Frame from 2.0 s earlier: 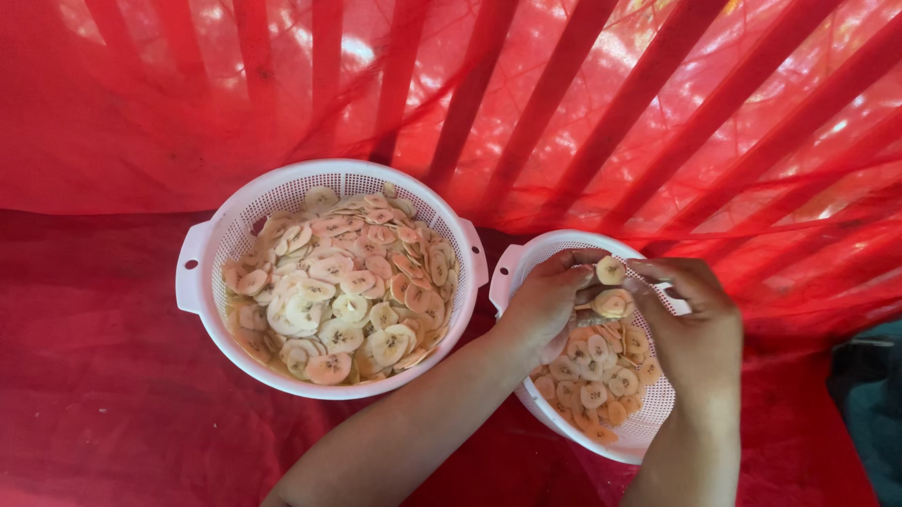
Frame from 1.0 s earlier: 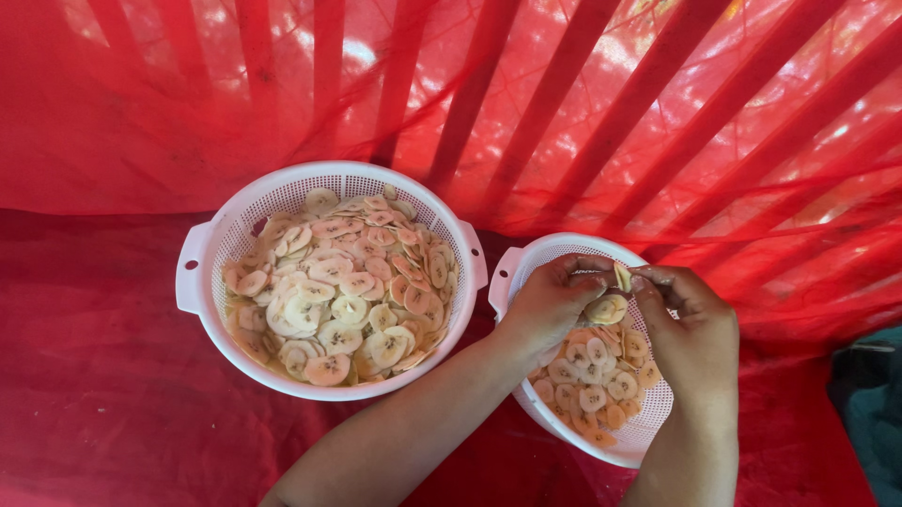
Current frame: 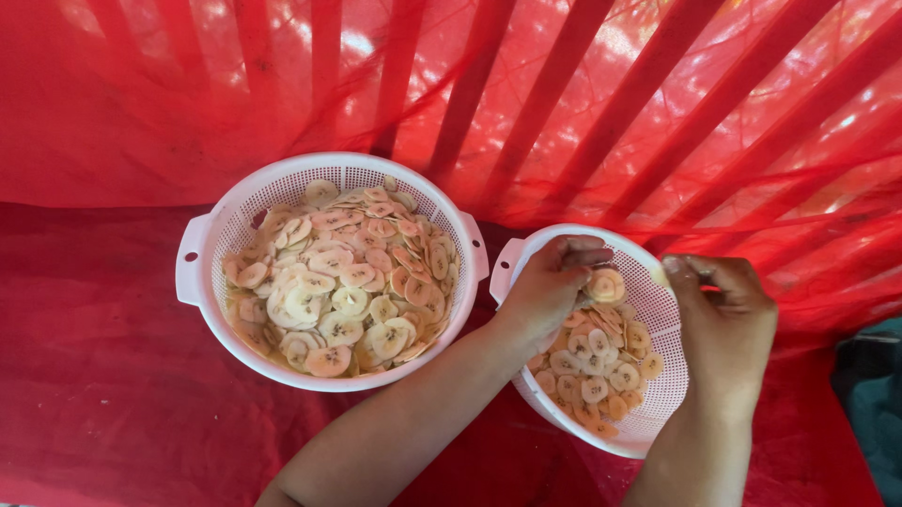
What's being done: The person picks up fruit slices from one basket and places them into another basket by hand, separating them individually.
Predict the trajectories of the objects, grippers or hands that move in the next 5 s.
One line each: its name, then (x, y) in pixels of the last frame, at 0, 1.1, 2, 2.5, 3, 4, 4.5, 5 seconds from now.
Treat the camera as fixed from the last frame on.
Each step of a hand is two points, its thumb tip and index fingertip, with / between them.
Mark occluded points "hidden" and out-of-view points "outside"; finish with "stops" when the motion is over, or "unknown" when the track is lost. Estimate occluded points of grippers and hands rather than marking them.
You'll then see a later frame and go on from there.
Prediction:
bunch of banana slices: (605, 286) (617, 268) (622, 268) (628, 276) (636, 272) hidden hidden hidden
bunch of banana slices: hidden hidden hidden hidden hidden hidden (287, 202) (627, 293)
left hand: (588, 270)/(601, 249) (602, 278)/(611, 245) (600, 271)/(612, 249) (611, 274)/(634, 256) (614, 271)/(625, 253) (290, 235)/(310, 206) (268, 214)/(305, 193) (631, 294)/(638, 267)
right hand: (674, 264)/(679, 257) (623, 281)/(631, 258) (649, 276)/(646, 258) (659, 280)/(653, 267) (694, 262)/(701, 253) (687, 258)/(685, 250) (690, 260)/(689, 252) (662, 293)/(670, 257)

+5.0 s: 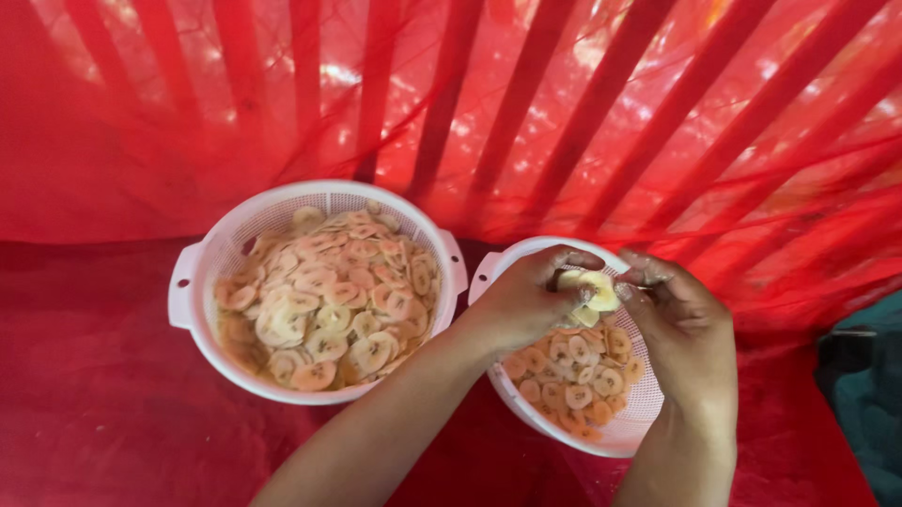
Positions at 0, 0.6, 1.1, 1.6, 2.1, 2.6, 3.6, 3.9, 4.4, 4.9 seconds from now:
bunch of banana slices: (589, 293) (567, 279) (568, 273) (574, 274) (573, 281) (589, 279) (584, 271) hidden hidden hidden
left hand: (592, 293)/(599, 268) (589, 268)/(591, 254) (555, 262)/(565, 238) (556, 263)/(571, 242) (571, 267)/(591, 250) (573, 279)/(592, 263) (568, 274)/(577, 255) (569, 317)/(602, 289) (393, 259)/(419, 248) (404, 256)/(409, 258)
right hand: (621, 291)/(627, 256) (641, 290)/(650, 257) (587, 296)/(598, 266) (624, 266)/(627, 249) (584, 288)/(591, 257) (658, 258)/(655, 245) (649, 261)/(653, 254) (650, 261)/(653, 248) (658, 258)/(662, 244) (658, 259)/(662, 245)

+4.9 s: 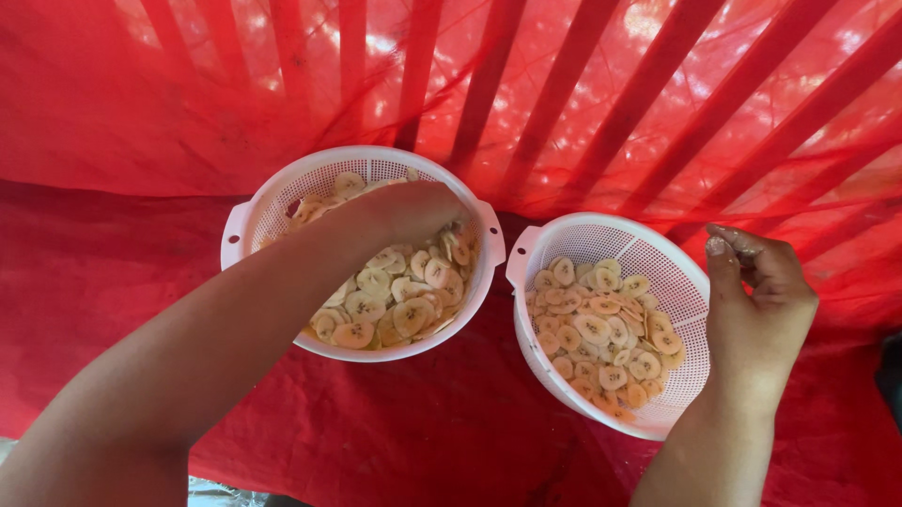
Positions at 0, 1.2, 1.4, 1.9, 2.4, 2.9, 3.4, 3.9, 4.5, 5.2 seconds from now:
bunch of banana slices: hidden (629, 248) (633, 260) (630, 252) (620, 256) (615, 277) (617, 262) (623, 274) (614, 259) (636, 259)
left hand: (450, 229)/(455, 233) (624, 259)/(628, 238) (628, 268)/(632, 246) (622, 259)/(625, 238) (633, 262)/(635, 256) (612, 259)/(627, 258) (614, 274)/(619, 230) (625, 272)/(644, 263) (600, 235)/(624, 235) (623, 261)/(633, 256)
right hand: (716, 243)/(722, 228) (686, 258)/(693, 239) (661, 270)/(670, 238) (659, 269)/(666, 233) (648, 271)/(654, 239) (716, 249)/(721, 233) (642, 278)/(646, 248) (637, 276)/(640, 247) (646, 276)/(652, 262) (655, 269)/(652, 243)

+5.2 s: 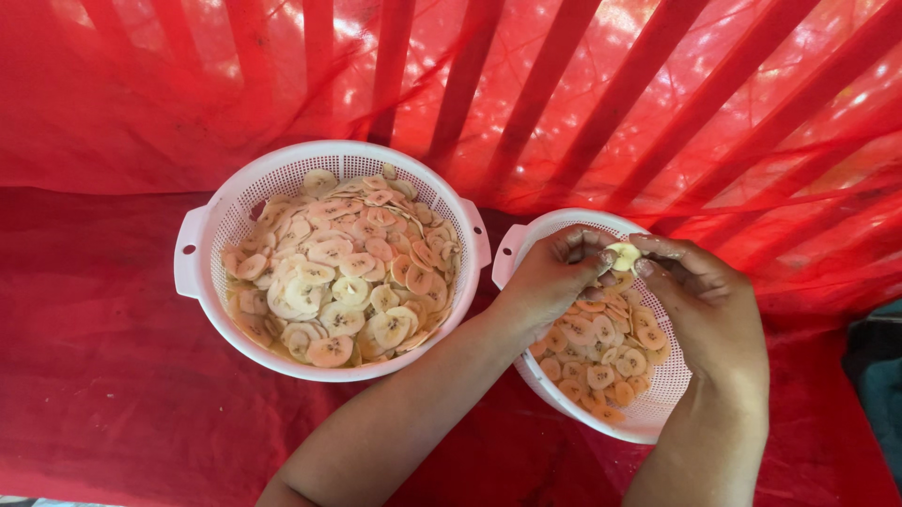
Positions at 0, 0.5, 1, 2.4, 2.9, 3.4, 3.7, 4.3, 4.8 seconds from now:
bunch of banana slices: (622, 256) (608, 250) (588, 265) hidden hidden hidden hidden hidden hidden
bunch of banana slices: hidden hidden hidden hidden hidden (454, 202) (602, 239) (624, 247) (606, 234)
left hand: (608, 258)/(617, 253) (595, 252)/(600, 245) (590, 254)/(603, 224) (611, 295)/(637, 248) (390, 291)/(436, 280) (439, 216)/(460, 211) (584, 219)/(612, 212) (614, 245)/(641, 229) (594, 227)/(618, 205)
right hand: (642, 267)/(639, 240) (672, 257)/(671, 249) (663, 277)/(661, 261) (686, 254)/(692, 244) (706, 252)/(709, 237) (686, 251)/(689, 238) (642, 274)/(652, 243) (625, 290)/(630, 249) (625, 290)/(644, 267)

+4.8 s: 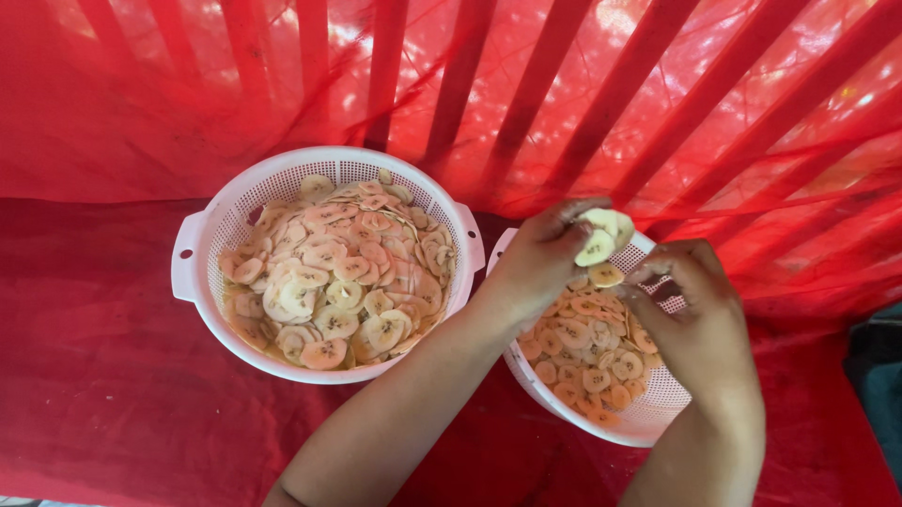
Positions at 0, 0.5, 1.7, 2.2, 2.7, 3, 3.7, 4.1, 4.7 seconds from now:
bunch of banana slices: (602, 237) (619, 248) (620, 237) (636, 256) (638, 247) (649, 260) hidden hidden hidden
left hand: (589, 229)/(613, 207) (605, 238)/(629, 222) (597, 232)/(610, 219) (620, 255)/(638, 241) (616, 253)/(627, 241) (626, 261)/(640, 249) (619, 290)/(639, 281) (564, 287)/(584, 267) (412, 314)/(431, 290)
right hand: (621, 292)/(639, 269) (619, 278)/(639, 262) (697, 272)/(707, 252) (647, 268)/(661, 250) (664, 269)/(678, 239) (653, 271)/(671, 248) (713, 255)/(727, 249) stops

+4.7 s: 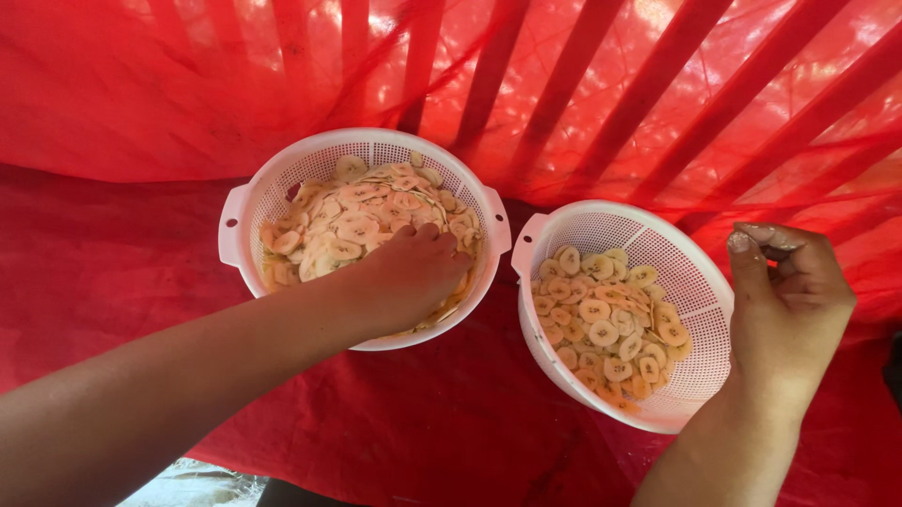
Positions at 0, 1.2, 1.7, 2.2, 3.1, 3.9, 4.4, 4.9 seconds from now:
bunch of banana slices: hidden (620, 207) (645, 221) (643, 235) (640, 227) (629, 222) (654, 252) (638, 230)
left hand: (436, 292)/(455, 271) (623, 207)/(629, 180) (624, 201)/(656, 189) (632, 223)/(653, 206) (662, 262)/(646, 206) (647, 246)/(637, 211) (648, 250)/(663, 236) (619, 219)/(641, 207)
right hand: (737, 243)/(751, 237) (651, 273)/(672, 226) (647, 258)/(672, 238) (638, 268)/(659, 255) (709, 255)/(723, 246) (717, 250)/(721, 229) (691, 245)/(698, 221) (644, 267)/(662, 237)

